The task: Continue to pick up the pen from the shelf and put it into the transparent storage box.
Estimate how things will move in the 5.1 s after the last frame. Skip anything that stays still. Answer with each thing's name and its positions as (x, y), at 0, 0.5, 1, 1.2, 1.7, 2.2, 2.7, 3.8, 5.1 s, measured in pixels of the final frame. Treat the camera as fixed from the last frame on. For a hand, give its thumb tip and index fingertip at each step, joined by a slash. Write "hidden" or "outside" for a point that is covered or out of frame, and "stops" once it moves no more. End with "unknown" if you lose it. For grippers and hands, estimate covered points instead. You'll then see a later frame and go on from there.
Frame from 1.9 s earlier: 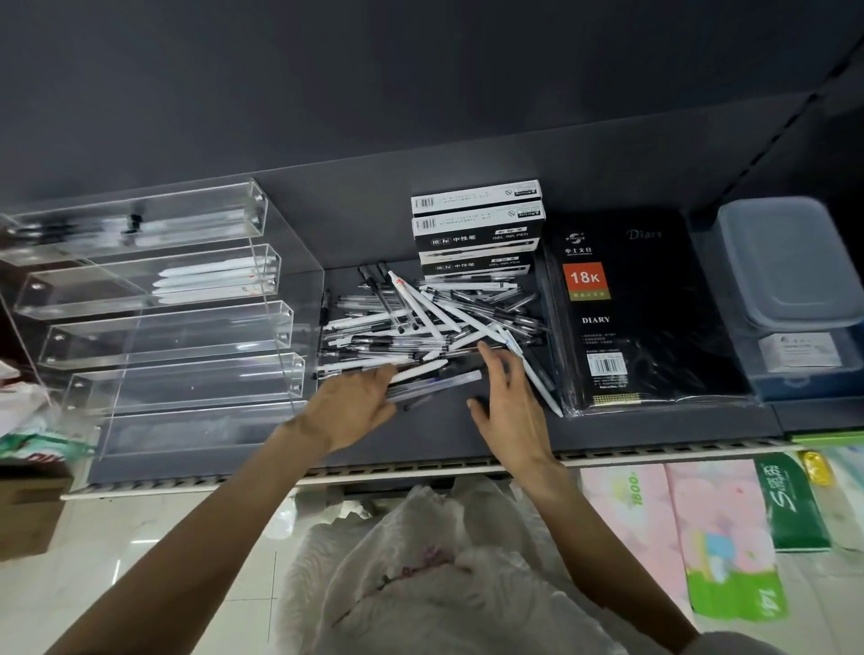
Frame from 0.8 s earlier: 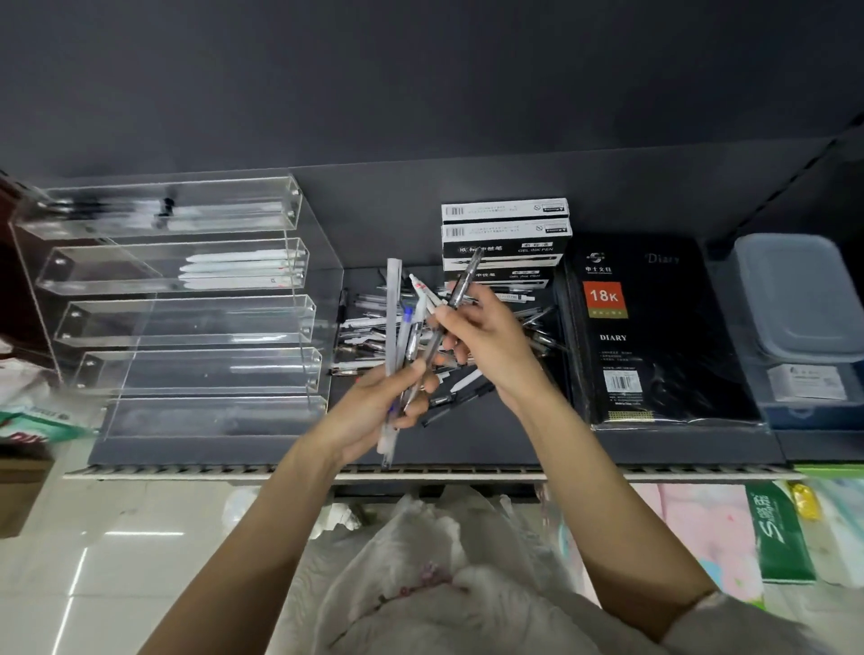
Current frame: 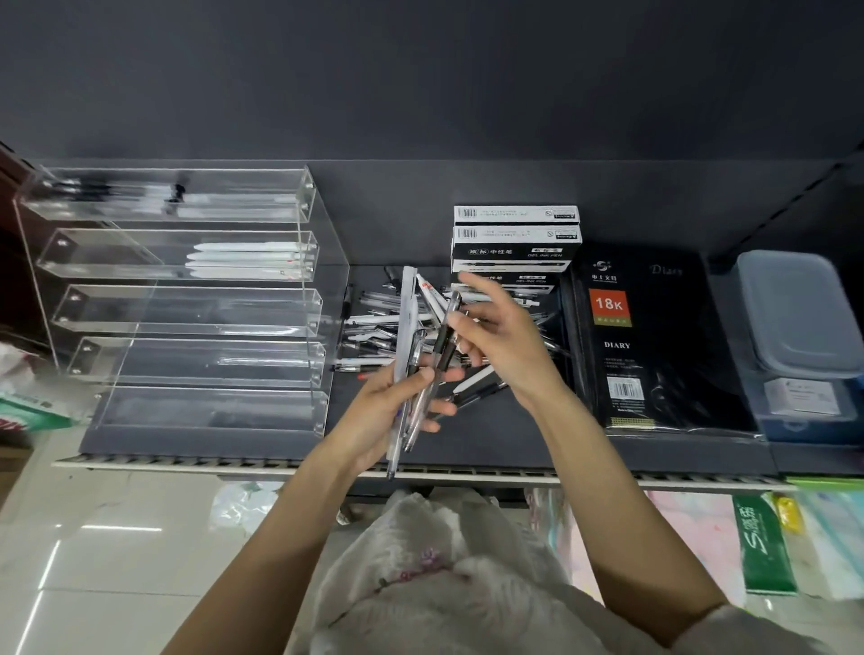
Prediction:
bunch of assorted pens: (417, 371) (408, 389) (409, 381) (414, 380) (388, 348) (393, 347) (426, 374) (216, 340) outside
clear pen with black grip: hidden hidden hidden hidden hidden hidden hidden (247, 324) (120, 263)
frosted pen with blue end: hidden hidden hidden hidden hidden hidden hidden (200, 350) outside
left hand: (434, 370)/(445, 359) (435, 390)/(456, 376) (440, 384)/(456, 380) (446, 384)/(450, 391) (401, 331)/(413, 335) (412, 321)/(427, 344) (448, 378)/(437, 402) (223, 321)/(251, 306) outside/(18, 293)
right hand: (447, 316)/(450, 285) (421, 319)/(414, 309) (424, 293)/(427, 298) (431, 275)/(438, 286) (474, 333)/(484, 329) (426, 409)/(427, 391) (403, 299)/(400, 273) (277, 348)/(282, 357) (152, 262)/(142, 254)

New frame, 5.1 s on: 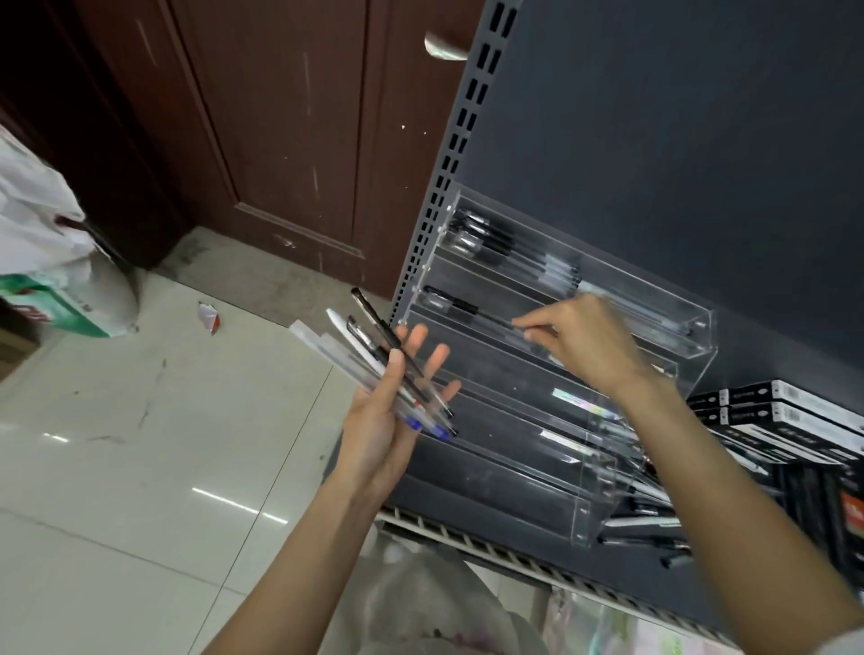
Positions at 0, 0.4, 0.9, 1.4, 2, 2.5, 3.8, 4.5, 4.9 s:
bunch of assorted pens: (382, 370) (395, 374) (394, 385) (387, 391) (407, 377) (397, 383) (379, 389) (532, 414) (506, 414)
clear pen with black grip: (400, 350) (414, 352) (525, 300) (481, 304) (492, 307) (492, 307) hidden hidden hidden
clear pen with black grip: (400, 375) (417, 378) (416, 382) (412, 391) (432, 369) (516, 285) (477, 295) hidden hidden
white pen with red label: (374, 361) (387, 365) (386, 373) (384, 381) (401, 359) (398, 370) (385, 375) (518, 385) (609, 340)
frosted pen with blue end: (373, 384) (394, 387) (402, 392) (388, 398) (420, 387) (406, 392) (391, 399) (546, 425) (521, 420)
frosted pen with blue end: (354, 374) (371, 380) (375, 384) (366, 388) (392, 376) (381, 381) (363, 386) (520, 410) (495, 410)
left hand: (401, 354)/(414, 325) (414, 356)/(428, 327) (413, 359)/(427, 336) (406, 367)/(417, 347) (434, 355)/(446, 321) (426, 361)/(437, 333) (407, 364)/(422, 342) (564, 396)/(576, 358) (528, 381)/(553, 363)
right hand: (523, 332)/(510, 317) (495, 343)/(489, 335) (547, 324)/(545, 318) (505, 309)/(499, 304) (446, 396)/(441, 375) (541, 301)/(546, 301) (499, 301)/(486, 286) (559, 430)/(546, 417) (653, 366)/(652, 357)

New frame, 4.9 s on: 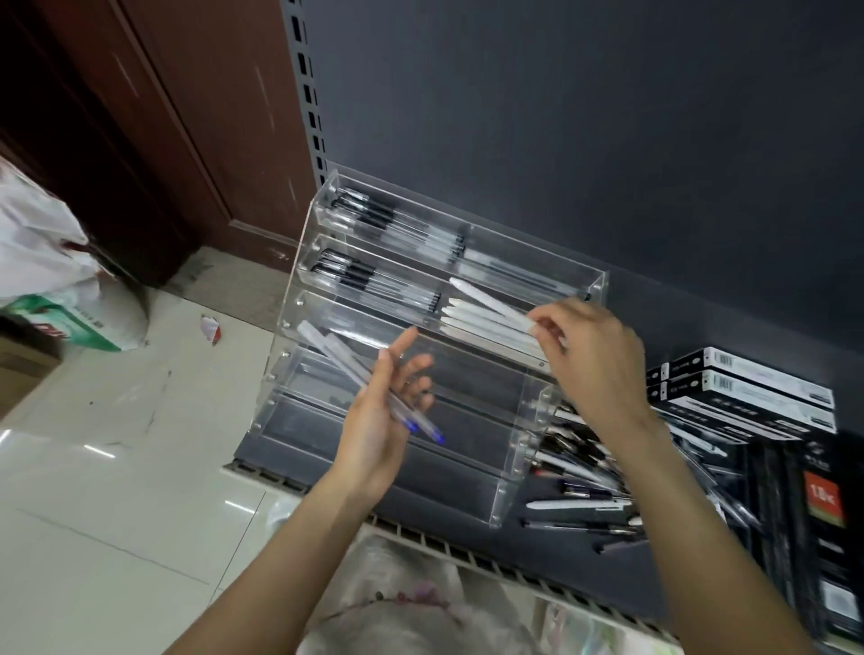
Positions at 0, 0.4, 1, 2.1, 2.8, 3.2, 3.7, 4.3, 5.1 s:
bunch of assorted pens: (369, 381) (358, 385) (351, 392) hidden hidden hidden hidden hidden hidden
frosted pen with blue end: (382, 386) (371, 394) (364, 397) (525, 269) (526, 277) (526, 277) (526, 277) (526, 277) hidden
frosted pen with blue end: (356, 377) (345, 384) (336, 387) (382, 354) (454, 297) (554, 241) (526, 260) (544, 268) hidden
left hand: (389, 347)/(423, 330) (370, 355)/(418, 361) (365, 357)/(412, 366) (385, 330)/(408, 347) (452, 287)/(475, 296) (467, 257)/(461, 235) (444, 260)/(443, 236) (558, 445)/(572, 431) (563, 521)/(566, 472)
right hand: (534, 330)/(532, 321) (549, 350)/(540, 342) (523, 332)/(509, 324) (562, 272)/(561, 268) (497, 312)/(493, 294) (603, 262)/(600, 258) (595, 324)/(573, 304) (662, 537)/(655, 511) (639, 549)/(644, 509)

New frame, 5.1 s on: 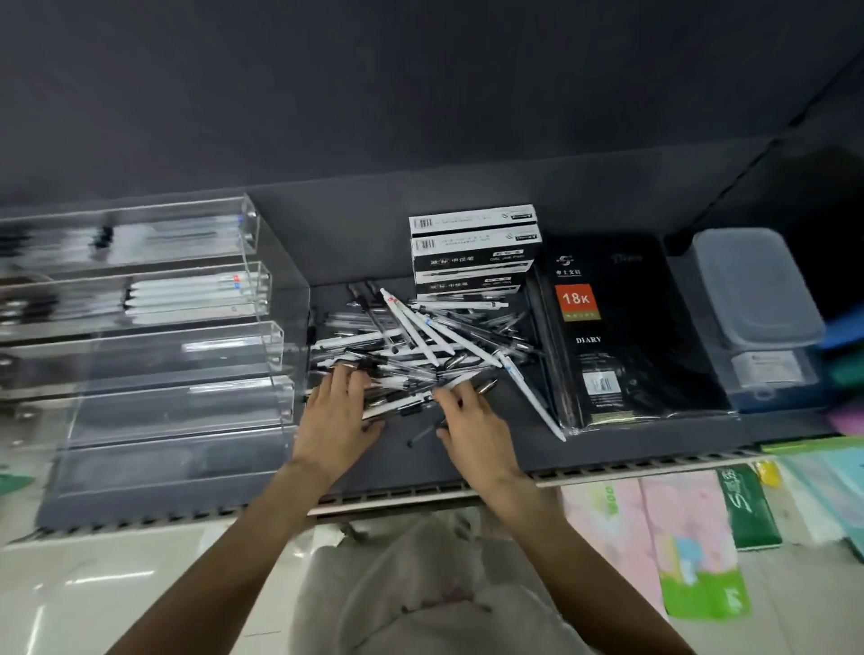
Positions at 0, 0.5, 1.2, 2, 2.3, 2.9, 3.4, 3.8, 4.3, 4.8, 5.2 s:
bunch of black, white and red pens: (412, 394) (411, 394) (413, 387) (386, 393) (388, 397) (365, 405) (346, 414) (295, 397) (260, 407) (287, 434) (299, 420)
frosted red pen: hidden hidden hidden (385, 386) (388, 388) (369, 413) (354, 418) (306, 395) (269, 403) (279, 403) (286, 402)
plain white retractable pen: (402, 401) hidden hidden (389, 417) (390, 425) (383, 425) (374, 288) (332, 384) (301, 409) (326, 424) (325, 420)
left hand: (376, 433)/(361, 391) (388, 424)/(379, 384) (397, 410)/(392, 389) (396, 393)/(410, 392) (398, 398)/(413, 385) (385, 419)/(399, 406) (365, 432)/(382, 415) (318, 393)/(333, 369) (289, 411)/(298, 401) (309, 446)/(310, 418) (319, 441)/(312, 414)
right hand: (439, 424)/(435, 388) (439, 428)/(436, 391) (438, 426)/(440, 395) (423, 379)/(426, 362) (402, 378)/(403, 364) (361, 368)/(369, 368) (364, 248)/(380, 261) (340, 424)/(352, 426) (285, 447)/(317, 445) (263, 399)/(267, 393) (292, 405)/(296, 400)

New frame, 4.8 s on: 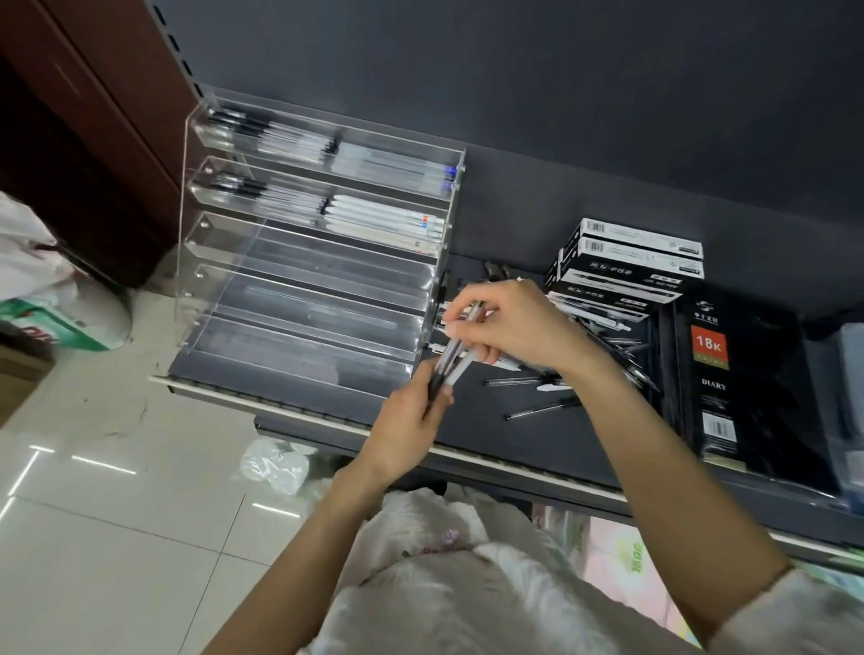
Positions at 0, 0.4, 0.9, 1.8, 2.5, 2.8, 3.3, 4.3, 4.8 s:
bunch of black, white and red pens: (450, 362) (458, 356) (445, 349) (441, 337) (378, 353) (287, 336) (181, 283) (196, 251) (174, 266)
clear pen with black grip: hidden hidden hidden (458, 320) (388, 332) (290, 313) (224, 200) (224, 169) hidden
clear pen with black grip: hidden hidden hidden hidden hidden hidden (192, 271) (203, 238) (259, 175)
clear pen with black grip: hidden hidden hidden hidden hidden hidden (169, 271) (184, 238) (165, 251)
frosted red pen: (435, 336) (438, 339) (441, 342) (440, 343) (381, 364) (302, 334) (181, 288) (195, 256) (174, 268)
plain white retractable pen: (456, 371) (456, 368) (447, 356) (434, 348) (370, 370) (281, 350) (172, 292) (184, 262) (167, 273)
left hand: (448, 383)/(450, 360) (458, 381)/(452, 357) (451, 364)/(456, 367) (461, 334)/(476, 317) (400, 348)/(412, 322) (313, 328)/(323, 310) (204, 275)/(216, 252) (207, 234)/(233, 218) (199, 251)/(200, 231)
right hand: (445, 324)/(445, 321) (456, 340)/(459, 337) (611, 238)/(625, 234) (481, 375)/(489, 368) (435, 382)/(438, 376) (324, 351)/(334, 335) (265, 240)/(266, 237) (208, 223)/(208, 215) (283, 182)/(280, 172)

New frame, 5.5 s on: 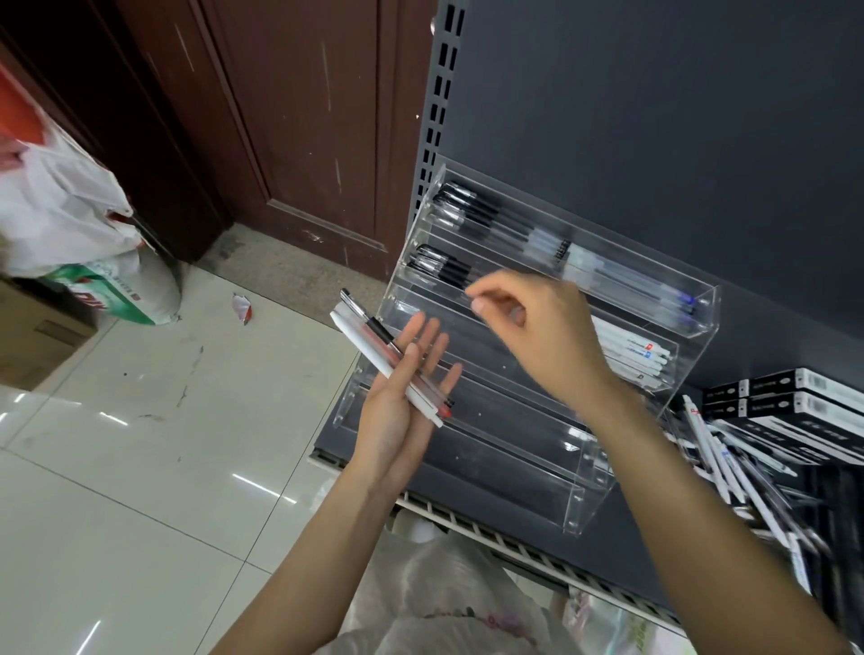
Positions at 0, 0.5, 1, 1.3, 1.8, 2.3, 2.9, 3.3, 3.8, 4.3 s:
bunch of black, white and red pens: (393, 361) (391, 363) (375, 378) (390, 373) hidden hidden hidden hidden hidden hidden
clear pen with black grip: (396, 347) (490, 264) (475, 276) (474, 276) hidden hidden hidden hidden hidden hidden
frosted red pen: (394, 361) (393, 358) (378, 374) (393, 367) (484, 370) (628, 268) (632, 270) (639, 274) stops
plain white retractable pen: (386, 369) (388, 366) (371, 381) (386, 377) (462, 385) (490, 376) (506, 377) (526, 387) (555, 400) (563, 409)
left hand: (418, 342)/(430, 314) (414, 340)/(436, 328) (397, 355)/(416, 348) (411, 345)/(439, 337) (491, 358)/(518, 374) (520, 366)/(538, 381) (538, 366)/(558, 377) (569, 375)/(582, 398) (505, 376)/(509, 360) (511, 392)/(523, 381)
right hand: (474, 300)/(466, 289) (521, 296)/(517, 281) (501, 281)/(494, 268) (467, 320)/(462, 311) (511, 402)/(511, 393) (680, 284)/(674, 282) (682, 288)/(679, 286) (589, 424)/(587, 408) (621, 430)/(617, 431) (641, 444)/(609, 419)

